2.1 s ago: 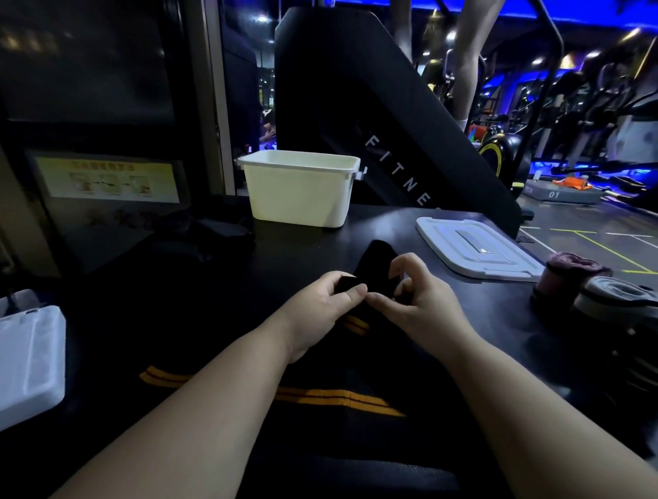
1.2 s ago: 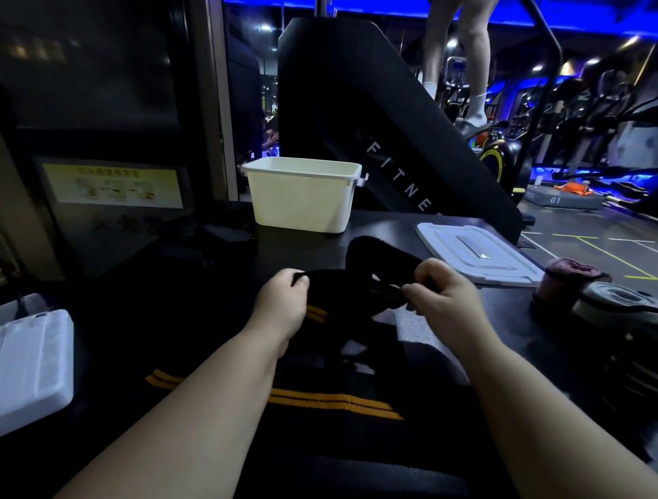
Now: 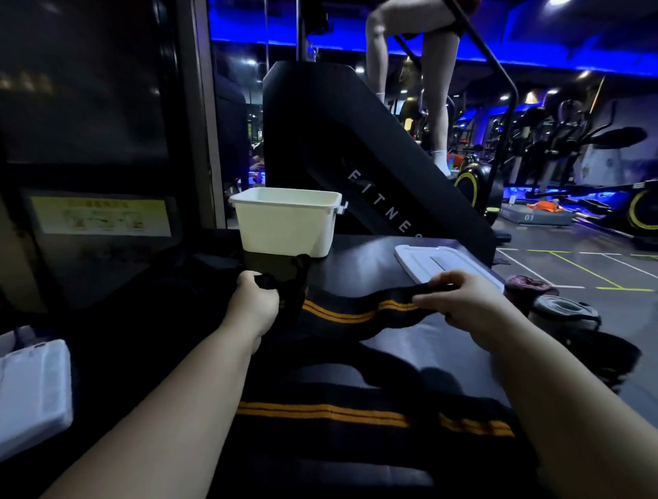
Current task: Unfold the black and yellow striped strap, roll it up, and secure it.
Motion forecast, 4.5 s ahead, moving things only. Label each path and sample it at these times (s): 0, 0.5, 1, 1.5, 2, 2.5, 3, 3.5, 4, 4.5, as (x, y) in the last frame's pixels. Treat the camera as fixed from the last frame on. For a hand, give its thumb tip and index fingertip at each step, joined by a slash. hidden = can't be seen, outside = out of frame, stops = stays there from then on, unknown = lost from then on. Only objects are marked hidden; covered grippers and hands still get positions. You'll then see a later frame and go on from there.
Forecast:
black strap with yellow stripes: (344, 314) (378, 367) (400, 366) (400, 368) (378, 358) (394, 358) stops
left hand: (271, 287)/(261, 271) (309, 338)/(293, 306) (389, 340)/(385, 335) (406, 382)/(381, 341) (380, 368)/(358, 334) (391, 370)/(388, 346) (391, 373)/(389, 347) (387, 372)/(390, 350) (386, 370)/(378, 343) (383, 367)/(376, 343)
right hand: (412, 301)/(428, 294) (469, 377)/(476, 346) (465, 378)/(492, 363) (473, 370)/(510, 380) (448, 340)/(472, 335) (465, 353)/(480, 363) (470, 338)/(477, 324) (450, 351)/(467, 334) (468, 352)/(481, 345) (471, 334)/(456, 324)

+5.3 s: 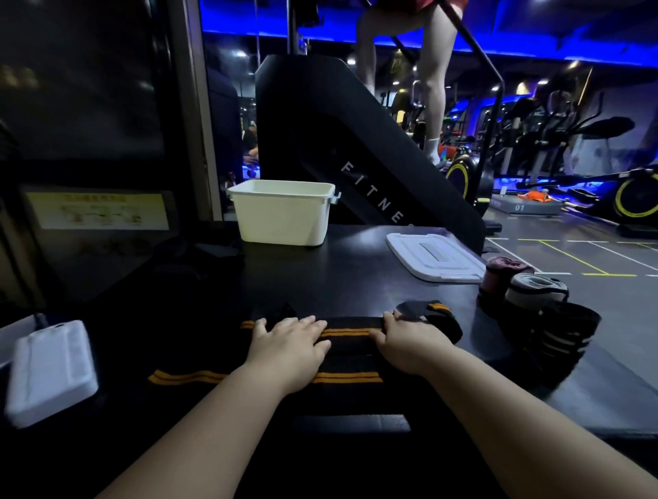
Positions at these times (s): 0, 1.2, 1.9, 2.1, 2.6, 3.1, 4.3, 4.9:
black strap with yellow stripes: (350, 331) (311, 333) (312, 333) (317, 331) (353, 331) (367, 318) (331, 361) (326, 351)
left hand: (328, 334)/(325, 314) (292, 338)/(264, 315) (285, 337)/(274, 314) (285, 331)/(278, 305) (343, 322)/(320, 312) (338, 304)/(316, 302) (446, 352)/(427, 329) (420, 367)/(411, 338)
right hand: (371, 327)/(388, 322) (347, 343)/(352, 314) (349, 344)/(352, 315) (384, 321)/(374, 287) (430, 330)/(453, 322) (450, 305)/(468, 316) (464, 351)/(484, 359) (461, 348)/(492, 364)

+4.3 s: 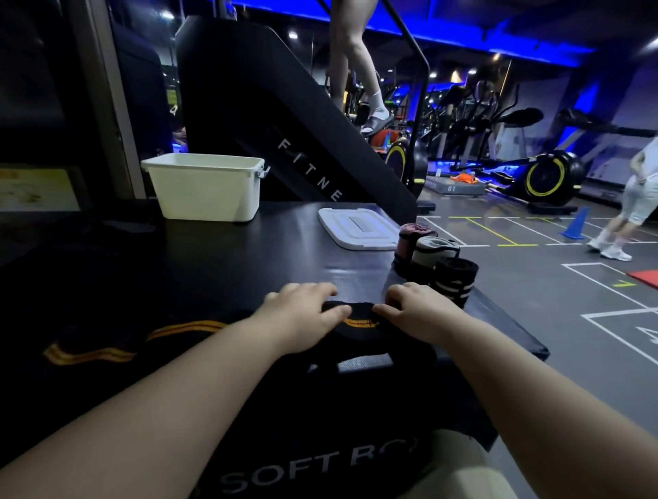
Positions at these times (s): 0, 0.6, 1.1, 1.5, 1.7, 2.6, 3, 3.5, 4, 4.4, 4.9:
black strap with yellow stripes: (247, 324) (242, 315) (260, 324) (262, 323) (260, 325) (258, 323) (253, 324) (241, 324) (242, 323) (235, 321) (234, 322)
left hand: (350, 304)/(338, 288) (330, 321)/(326, 298) (379, 338)/(366, 309) (379, 347)/(369, 299) (379, 345)/(369, 300) (377, 343)/(369, 300) (370, 345)/(365, 302) (342, 353)/(322, 295) (344, 350)/(328, 299) (330, 353)/(322, 294) (327, 351)/(312, 299)
right hand: (370, 305)/(388, 311) (368, 302)/(392, 313) (377, 309)/(391, 311) (379, 320)/(403, 311) (381, 320)/(408, 310) (388, 318)/(393, 312) (389, 317)/(394, 314) (387, 319)/(394, 314) (345, 325)/(340, 299) (349, 364)/(343, 306) (341, 311)/(340, 313)

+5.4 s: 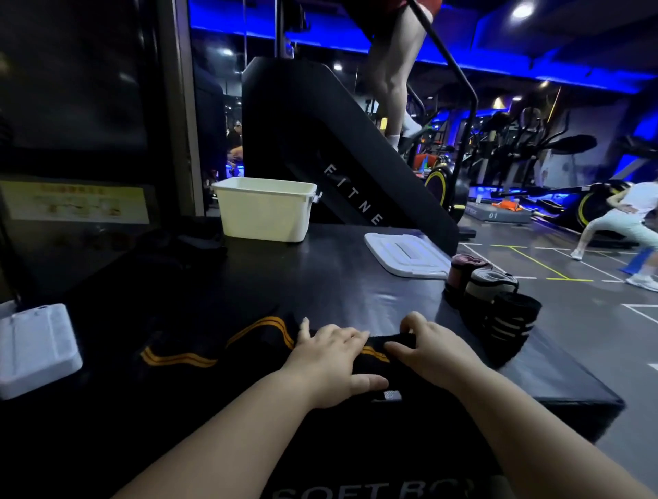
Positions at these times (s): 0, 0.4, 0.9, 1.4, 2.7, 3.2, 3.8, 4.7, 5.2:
black strap with yellow stripes: (288, 337) (344, 352) (338, 351) (312, 350) (261, 353) (257, 354) (274, 350) (348, 322) (349, 337)
black strap with yellow stripes: (193, 359) (193, 359) (193, 359) (193, 359) hidden hidden hidden (351, 329) (352, 346)
left hand: (385, 377)/(366, 327) (361, 374)/(341, 324) (356, 373)/(331, 320) (318, 369)/(296, 320) (226, 350)/(211, 321) (224, 357)/(204, 323) (229, 360)/(232, 339) (324, 284)/(320, 299) (312, 292)/(308, 295)
right hand: (384, 341)/(404, 335) (411, 345)/(421, 337) (351, 343)/(355, 321) (350, 342)/(342, 312) (281, 352)/(274, 322) (281, 352)/(271, 323) (288, 346)/(298, 325) (339, 307)/(364, 320) (329, 287)/(342, 301)

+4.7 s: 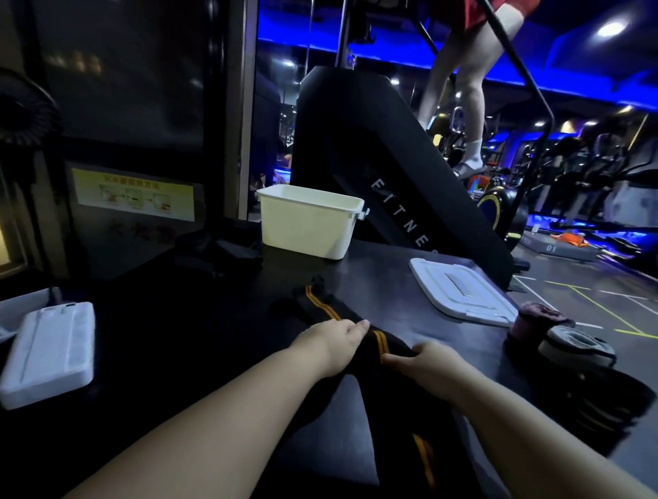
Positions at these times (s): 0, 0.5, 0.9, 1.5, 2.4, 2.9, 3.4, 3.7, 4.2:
black strap with yellow stripes: (389, 370) (387, 387) (393, 373) (386, 347) (394, 353) (403, 379) (400, 369) (399, 363) (395, 359)
black strap with yellow stripes: (391, 379) (389, 397) (395, 380) (388, 356) (396, 368) (404, 384) (403, 383) (402, 378) (398, 374)
left hand: (365, 320)/(357, 335) (350, 327)/(344, 327) (365, 321)/(363, 302) (368, 293)/(362, 280) (388, 345)/(393, 329) (381, 467)/(414, 437) (414, 486)/(419, 463) (418, 471)/(413, 470) (409, 442)/(412, 412)
right hand: (379, 350)/(408, 370) (369, 323)/(383, 340) (389, 324)/(399, 334) (387, 292)/(403, 294) (417, 347)/(412, 331) outside/(427, 463) (435, 490)/(441, 464) (429, 454)/(440, 473) (427, 445)/(434, 451)

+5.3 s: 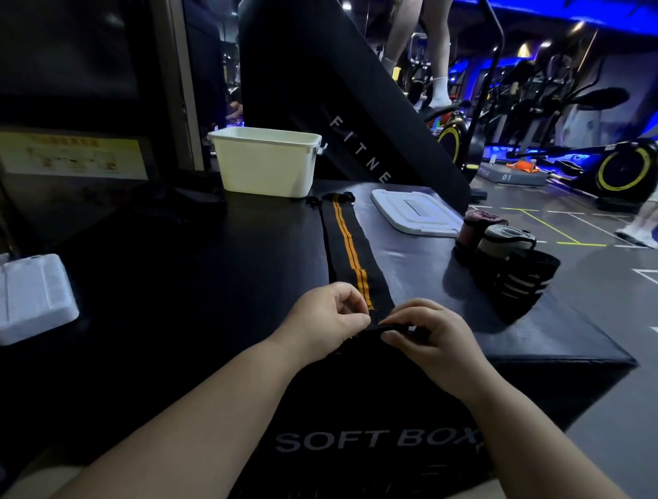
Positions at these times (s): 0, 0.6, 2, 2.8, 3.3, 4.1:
left hand: (369, 316)/(367, 313) (372, 309)/(363, 324) (365, 297)/(355, 313) (356, 290)/(361, 289) (365, 315)/(365, 282) (360, 294)/(362, 291)
right hand: (381, 334)/(379, 326) (382, 322)/(382, 310) (383, 310)/(379, 296) (375, 321)/(372, 301) (373, 296)/(369, 296) (380, 302)/(372, 299)

